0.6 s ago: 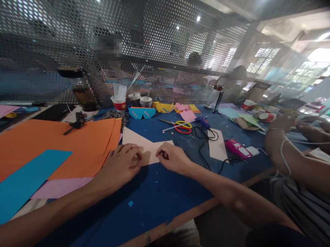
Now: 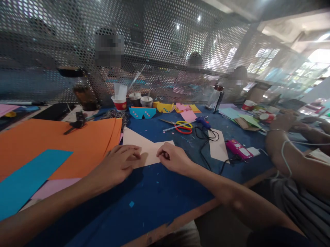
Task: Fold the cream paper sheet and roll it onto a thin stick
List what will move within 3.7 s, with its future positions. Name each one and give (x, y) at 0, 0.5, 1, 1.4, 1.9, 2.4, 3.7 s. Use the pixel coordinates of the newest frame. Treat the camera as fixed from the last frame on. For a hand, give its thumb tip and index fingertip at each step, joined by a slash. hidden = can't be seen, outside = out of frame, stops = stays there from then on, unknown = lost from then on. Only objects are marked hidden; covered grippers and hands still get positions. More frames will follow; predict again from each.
left hand: (131, 162)/(140, 156) (123, 166)/(140, 153) (124, 166)/(138, 160) (122, 167)/(138, 160) (130, 166)/(138, 164) (131, 169)/(141, 170) (134, 143)/(141, 139)
right hand: (162, 158)/(158, 158) (162, 158)/(158, 158) (162, 158)/(158, 158) (163, 158)/(158, 158) (158, 156)/(153, 158) (159, 162)/(153, 167) (164, 149)/(162, 142)

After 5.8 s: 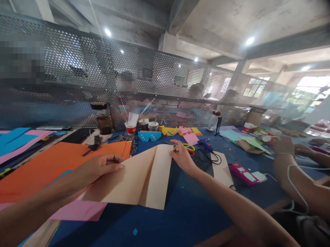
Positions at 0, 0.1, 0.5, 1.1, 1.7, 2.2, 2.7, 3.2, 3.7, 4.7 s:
cream paper sheet with a pointed flap: (139, 180) (143, 182) (148, 187) (153, 194) (150, 198) (151, 200) (151, 202) stops
left hand: (121, 161)/(123, 165) (121, 169)/(122, 170) (135, 178)/(142, 173) (145, 181)/(153, 176) (151, 174)/(157, 166) (155, 171)/(158, 163) stops
right hand: (171, 153)/(168, 141) (171, 153)/(166, 142) (166, 157)/(163, 158) (170, 161)/(166, 161) (171, 161)/(167, 160) (170, 161)/(167, 160) (171, 162)/(167, 161) (171, 163)/(166, 162) (171, 164)/(166, 163) (170, 160)/(168, 159)

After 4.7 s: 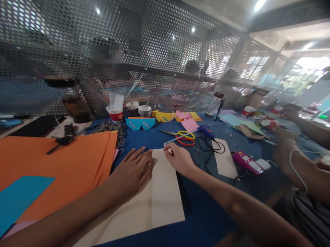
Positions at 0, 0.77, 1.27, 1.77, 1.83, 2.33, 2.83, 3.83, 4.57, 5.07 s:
cream paper sheet with a pointed flap: (146, 202) (145, 202) (144, 202) (144, 200) (142, 202) (135, 202) (147, 210) (161, 191) (162, 189) (159, 186)
right hand: (166, 152)/(165, 150) (167, 155)/(163, 153) (168, 154)/(163, 152) (164, 147)/(164, 137) (163, 146)/(164, 136) (143, 167)/(152, 168) (148, 172)/(155, 172) (158, 164)/(158, 167) (160, 163)/(161, 165) (159, 162)/(161, 164)

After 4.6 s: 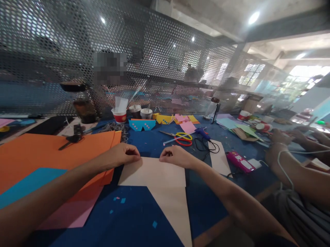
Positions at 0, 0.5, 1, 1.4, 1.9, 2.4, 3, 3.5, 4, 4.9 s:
cream paper sheet with a pointed flap: (161, 183) (159, 181) (162, 180) (161, 178) (161, 178) (161, 178) (161, 178) (161, 176) stops
right hand: (159, 160)/(161, 162) (159, 160)/(160, 162) (158, 158)/(157, 160) (155, 159)/(156, 158) (157, 158)/(155, 156) (158, 158)/(155, 155) (162, 157)/(158, 156) (166, 157)/(161, 155) (172, 156)/(167, 154) (177, 155)/(172, 154)

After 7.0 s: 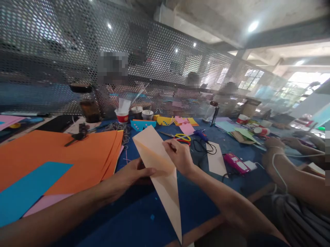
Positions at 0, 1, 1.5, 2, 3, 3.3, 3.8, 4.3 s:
cream paper sheet with a pointed flap: (160, 167) (141, 191) (140, 193) stops
left hand: (160, 169)/(160, 162) (140, 168)/(143, 158) (143, 169)/(147, 159) (144, 169)/(147, 162) (145, 170)/(147, 161) (144, 169)/(147, 161) (144, 168)/(146, 160) (144, 166)/(145, 158)
right hand: (164, 142)/(163, 146) (161, 156)/(158, 155) (160, 152)/(158, 152) (161, 154)/(157, 153) (159, 151)/(157, 151) (160, 153)/(157, 153) (160, 155)/(156, 155) (160, 151)/(156, 151)

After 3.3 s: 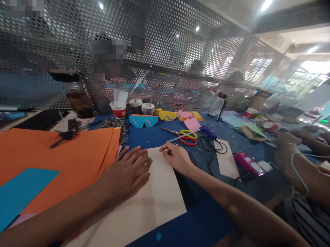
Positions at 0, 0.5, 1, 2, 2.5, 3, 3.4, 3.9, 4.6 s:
cream paper sheet with a pointed flap: (144, 202) (142, 203) (142, 202) (148, 208) (148, 216) (148, 216) (149, 218) (148, 219) (139, 213)
left hand: (146, 172)/(149, 162) (146, 171)/(148, 162) (146, 169)/(146, 159) (147, 155)/(140, 158) (147, 160)/(140, 161) (147, 160)/(140, 161) (145, 160)/(140, 162) (143, 163)/(138, 165) (139, 154)/(138, 156)
right hand: (164, 153)/(160, 152) (164, 155)/(159, 155) (163, 151)/(159, 151) (160, 149)/(157, 143) (148, 154)/(147, 156) (145, 157)/(144, 160) (144, 159)/(144, 161) (144, 161)/(144, 162) (153, 152)/(158, 155)

